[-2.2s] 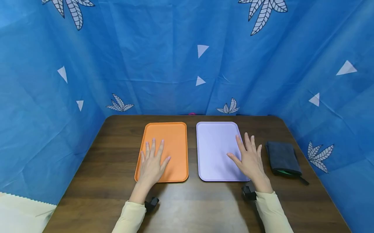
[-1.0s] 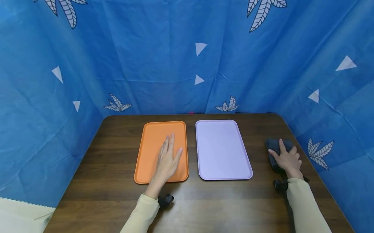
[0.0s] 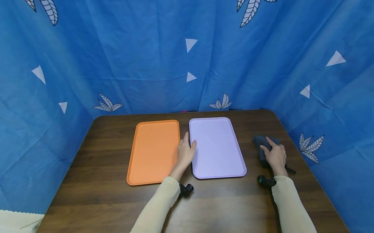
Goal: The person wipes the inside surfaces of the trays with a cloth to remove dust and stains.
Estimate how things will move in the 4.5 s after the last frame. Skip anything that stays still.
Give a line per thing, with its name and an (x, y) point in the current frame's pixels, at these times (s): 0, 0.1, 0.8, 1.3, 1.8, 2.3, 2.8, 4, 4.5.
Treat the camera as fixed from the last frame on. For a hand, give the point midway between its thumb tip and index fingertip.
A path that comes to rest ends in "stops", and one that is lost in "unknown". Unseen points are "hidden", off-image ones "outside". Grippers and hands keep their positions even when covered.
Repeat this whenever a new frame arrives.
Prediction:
folded dark gray cloth: (268, 150) (267, 150) (262, 146) (259, 143) (251, 138) (236, 129) (233, 126) (211, 128) (201, 130)
left hand: (191, 137) (191, 138) (190, 145) (191, 144) (189, 143) (186, 147) stops
right hand: (266, 142) (266, 142) (261, 137) (257, 134) (249, 128) (234, 118) (232, 113) (207, 117) (195, 120)

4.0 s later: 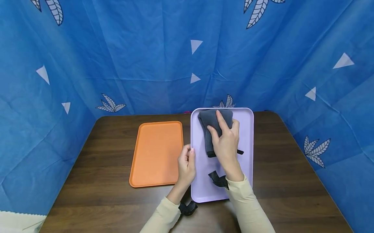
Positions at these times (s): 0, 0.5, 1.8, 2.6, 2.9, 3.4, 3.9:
folded dark gray cloth: (217, 131) (206, 133) (233, 132) (234, 133) (227, 136) (211, 139) (205, 142)
right hand: (212, 119) (200, 122) (229, 120) (232, 122) (224, 123) (206, 128) (199, 131)

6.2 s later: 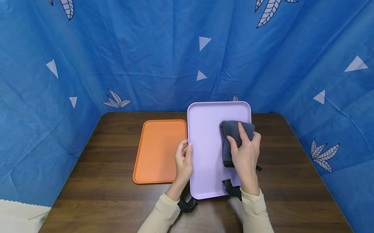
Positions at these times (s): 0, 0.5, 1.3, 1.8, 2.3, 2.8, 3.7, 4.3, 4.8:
folded dark gray cloth: (237, 142) (224, 145) (207, 150) (209, 150) (217, 149) (236, 148) (236, 148) (221, 152) (206, 156)
right hand: (234, 131) (220, 133) (202, 139) (203, 139) (213, 138) (234, 136) (234, 136) (218, 140) (200, 146)

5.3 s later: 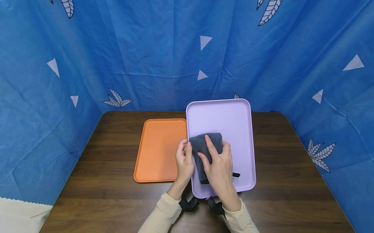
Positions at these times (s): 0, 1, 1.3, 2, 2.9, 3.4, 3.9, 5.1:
folded dark gray cloth: (209, 157) (232, 154) (238, 154) (234, 156) (209, 163) (208, 165) (210, 164) (238, 162)
right hand: (202, 147) (228, 143) (235, 143) (231, 144) (203, 154) (201, 156) (202, 156) (235, 151)

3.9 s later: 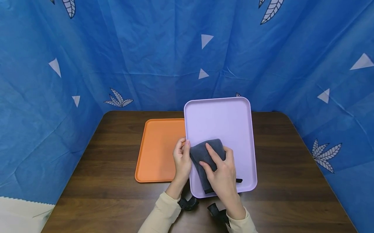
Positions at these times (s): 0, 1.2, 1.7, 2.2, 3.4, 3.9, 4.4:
folded dark gray cloth: (211, 164) (240, 163) (236, 163) (221, 166) (211, 171) (218, 170) (238, 169)
right hand: (203, 156) (237, 151) (234, 151) (216, 157) (203, 161) (213, 159) (237, 156)

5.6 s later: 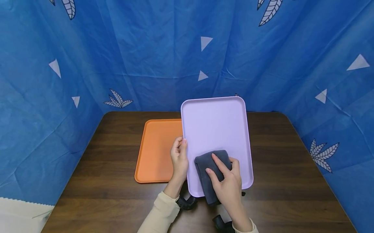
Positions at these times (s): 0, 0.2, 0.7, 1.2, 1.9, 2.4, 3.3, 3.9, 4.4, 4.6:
folded dark gray cloth: (215, 175) (209, 178) (209, 178) (211, 178) (240, 176) (237, 177) (209, 185) (209, 185) (213, 184) (219, 182)
right hand: (209, 164) (201, 168) (200, 168) (202, 168) (236, 162) (236, 162) (202, 174) (202, 175) (205, 173) (213, 171)

